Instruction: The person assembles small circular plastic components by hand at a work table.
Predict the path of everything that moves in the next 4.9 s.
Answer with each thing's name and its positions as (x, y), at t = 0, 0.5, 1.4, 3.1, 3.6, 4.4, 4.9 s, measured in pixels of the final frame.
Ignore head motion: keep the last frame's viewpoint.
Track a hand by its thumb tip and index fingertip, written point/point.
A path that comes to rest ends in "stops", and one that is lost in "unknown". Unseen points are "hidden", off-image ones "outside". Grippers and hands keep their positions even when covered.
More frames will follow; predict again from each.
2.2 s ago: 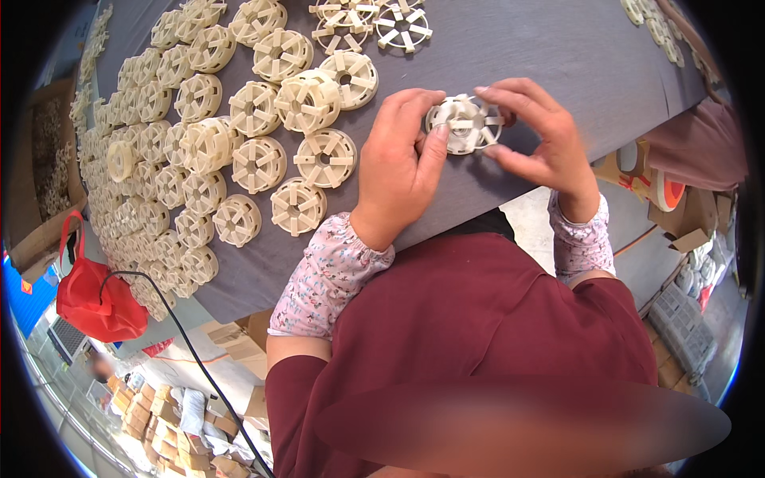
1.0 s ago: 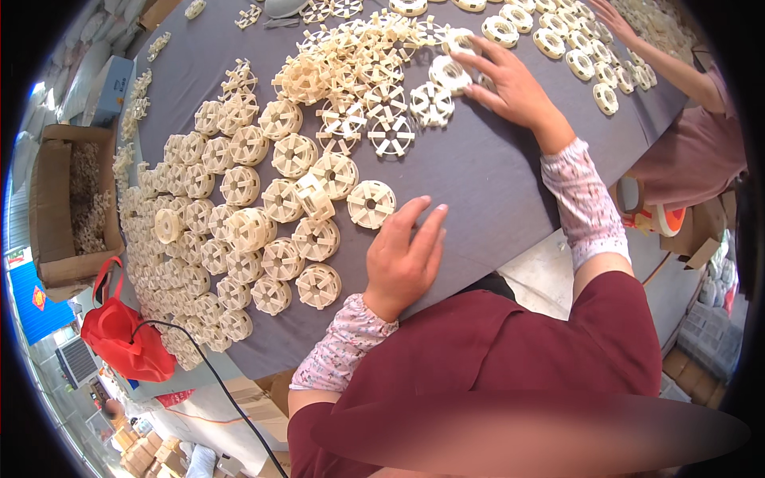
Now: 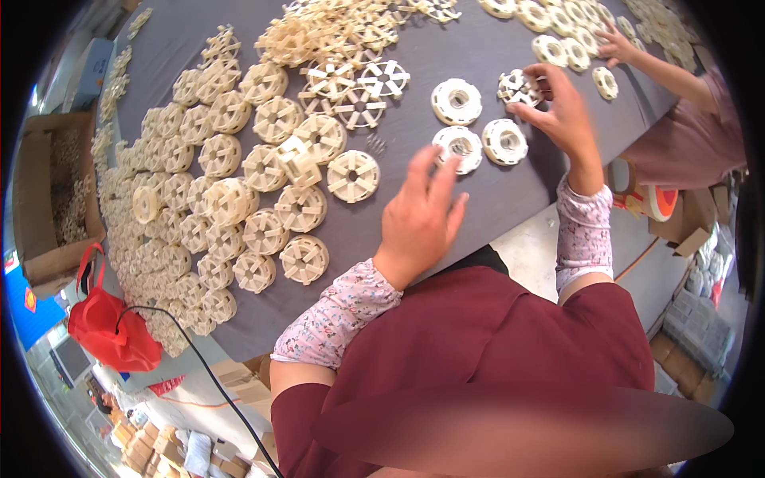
round plastic base: (457, 149) (453, 173) (442, 198) (401, 224) (358, 222) stops
round plastic base: (455, 102) (455, 102) (455, 102) (455, 102) (455, 102) (445, 200) (448, 203)
spoked plastic cap: (520, 90) (515, 89) (485, 177) (401, 224) (358, 222) stops
spoked plastic cap: (384, 79) (384, 79) (384, 79) (384, 79) (446, 46) (464, 197) (450, 202)
spoked plastic cap: (360, 106) (360, 106) (360, 106) (360, 106) (420, 71) (411, 66) (411, 66)
left hand: (459, 197)/(454, 163) (458, 195)/(439, 144) (443, 219)/(443, 186) (417, 249)/(398, 195) (445, 212)/(425, 159) (449, 234)/(431, 174) (441, 221)/(437, 178)
right hand: (507, 107)/(519, 71) (522, 109)/(525, 74) (494, 202)/(489, 153) (465, 194)/(437, 162) (446, 73)/(439, 29) (474, 220)/(468, 177) (456, 228)/(462, 185)

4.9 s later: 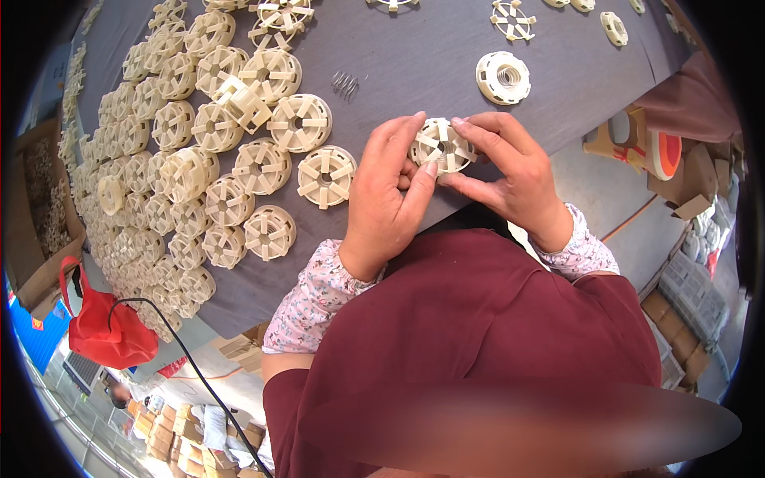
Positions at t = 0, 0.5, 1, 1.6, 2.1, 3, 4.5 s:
round plastic base: (440, 147) (439, 146) (383, 128) (275, 122) stops
round plastic base: (503, 78) (503, 78) (503, 78) (496, 101) (480, 110) (446, 111) (342, 120)
spoked plastic cap: (513, 19) (513, 19) (513, 19) (546, 56) (514, 99) (446, 111) (342, 120)
spoked plastic cap: (442, 146) (439, 146) (382, 128) (273, 122) stops
left hand: (431, 168)/(425, 118) (426, 158)/(424, 112) (409, 148)/(366, 93) (502, 133)/(487, 69) (475, 138)/(446, 82) (441, 142)/(427, 93) (461, 162)/(453, 104)
right hand: (449, 176)/(456, 126) (439, 175)/(450, 123) (510, 81)/(506, 46) (558, 45)/(560, 28) (512, 128)/(507, 76) (589, 5)/outside (546, 56)/(553, 28)

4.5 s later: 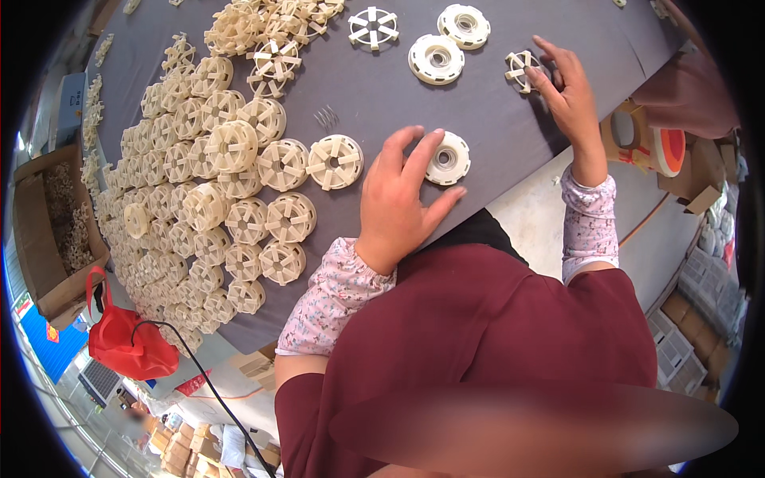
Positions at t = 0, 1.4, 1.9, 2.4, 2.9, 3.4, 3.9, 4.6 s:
round plastic base: (445, 158) (411, 157) (372, 192) stops
round plastic base: (436, 60) (436, 60) (438, 61) (459, 142) stops
spoked plastic cap: (373, 27) (373, 27) (483, 7) (502, 120) (491, 138) (462, 137) stops
spoked plastic cap: (522, 71) (411, 157) (372, 192) stops
left hand: (453, 189)/(438, 136) (422, 184)/(408, 135) (470, 117)/(428, 56) (463, 171)/(454, 120) (455, 160)/(448, 124) (452, 158)/(439, 115) (451, 158)/(441, 115) (451, 160)/(435, 108)
right hand: (529, 74)/(534, 44) (441, 143)/(431, 97) (480, 27)/outside (510, 138)/(508, 95) (500, 160)/(492, 116) (473, 162)/(461, 116) (468, 164)/(465, 118) (464, 163)/(465, 106)

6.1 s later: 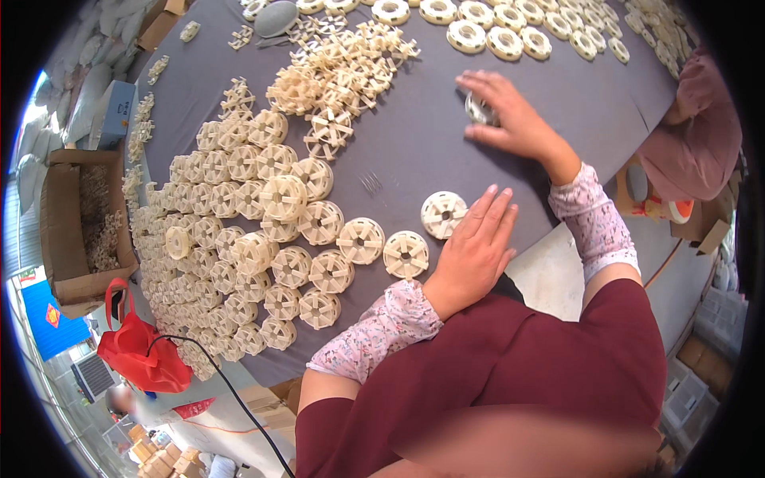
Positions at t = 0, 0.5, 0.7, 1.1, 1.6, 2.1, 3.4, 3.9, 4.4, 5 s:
round plastic base: (443, 215) (364, 206) (370, 207) stops
round plastic base: (482, 109) (461, 137) (461, 136) (468, 137) (473, 187) (466, 220) (462, 224) (401, 188) (374, 179) (374, 179)
round plastic base: hidden hidden hidden hidden hidden hidden hidden (521, 63) (484, 164) (484, 164)
spoked plastic cap: (443, 215) (364, 206) (372, 207) stops
spoked plastic cap: hidden hidden hidden (503, 127) (522, 155) (505, 185) (463, 223) (401, 188) (374, 179) (374, 179)
spoked plastic cap: hidden hidden hidden hidden hidden (538, 113) (538, 113) (538, 113) (538, 113) (541, 155)
left hand: (508, 251)/(515, 212) (453, 201)/(423, 161) (484, 191)/(462, 143) (480, 165)/(468, 131) (479, 207)/(465, 159) (472, 237)/(469, 211) (467, 239)/(458, 196) (445, 224)/(439, 192) (477, 238)/(479, 211) (467, 172)/(451, 130)
right hand: (468, 134)/(458, 83) (417, 76)/(398, 47) (483, 98)/(472, 75) (551, 106)/(548, 92) (525, 160)/(523, 144) (519, 207)/(510, 163) (472, 252)/(472, 196) (518, 72)/(515, 50) (512, 189)/(511, 146) (535, 170)/(551, 139)

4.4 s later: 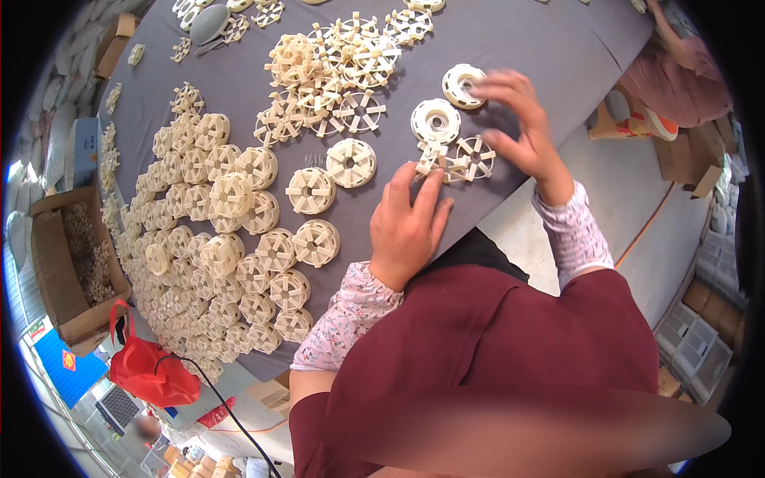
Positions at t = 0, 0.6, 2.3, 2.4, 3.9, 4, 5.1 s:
round plastic base: (435, 122) (435, 122) (375, 165) stops
round plastic base: (465, 86) (467, 88) (453, 113) (449, 124) (448, 184) (449, 184) (442, 183)
spoked plastic cap: (473, 158) (506, 103) (375, 165) stops
spoked plastic cap: hidden hidden hidden hidden (510, 96) (511, 97) (441, 182)
left hand: (445, 204)/(441, 175) (418, 134)/(389, 91) (380, 182)/(354, 155) (374, 181)/(347, 154) (457, 211)/(447, 157) (457, 211)/(447, 157) (445, 201)/(430, 160)
right hand: (476, 146)/(467, 97) (503, 120)/(516, 84) (462, 140)/(436, 94) (459, 154)/(427, 111) (515, 89)/(515, 73) (516, 89)/(519, 71) (461, 205)/(442, 160)

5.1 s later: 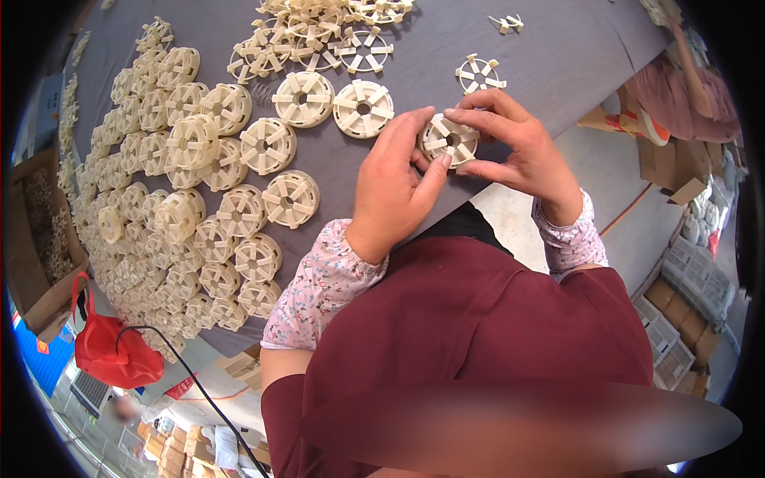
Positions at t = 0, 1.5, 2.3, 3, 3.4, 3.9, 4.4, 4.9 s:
round plastic base: (449, 140) (362, 120) stops
round plastic base: hidden (447, 153) (446, 155) (447, 155) (447, 150) (367, 109) stops
spoked plastic cap: (451, 139) (362, 120) stops
spoked plastic cap: (479, 76) (479, 76) (483, 86) (448, 154) (446, 151) (367, 110) stops
bunch of round plastic bases: hidden hidden hidden hidden hidden outside outside (449, 93)
left hand: (445, 162)/(432, 112) (443, 177)/(431, 126) (454, 189)/(435, 126) (445, 177)/(439, 129) (453, 186)/(436, 126) (386, 141)/(359, 94) (389, 141)/(364, 98) (433, 170)/(417, 118)
right hand: (463, 168)/(449, 115) (479, 157)/(467, 103) (498, 109)/(489, 65) (455, 185)/(458, 146) (507, 99)/(529, 47) outside outside (465, 146)/(430, 100)

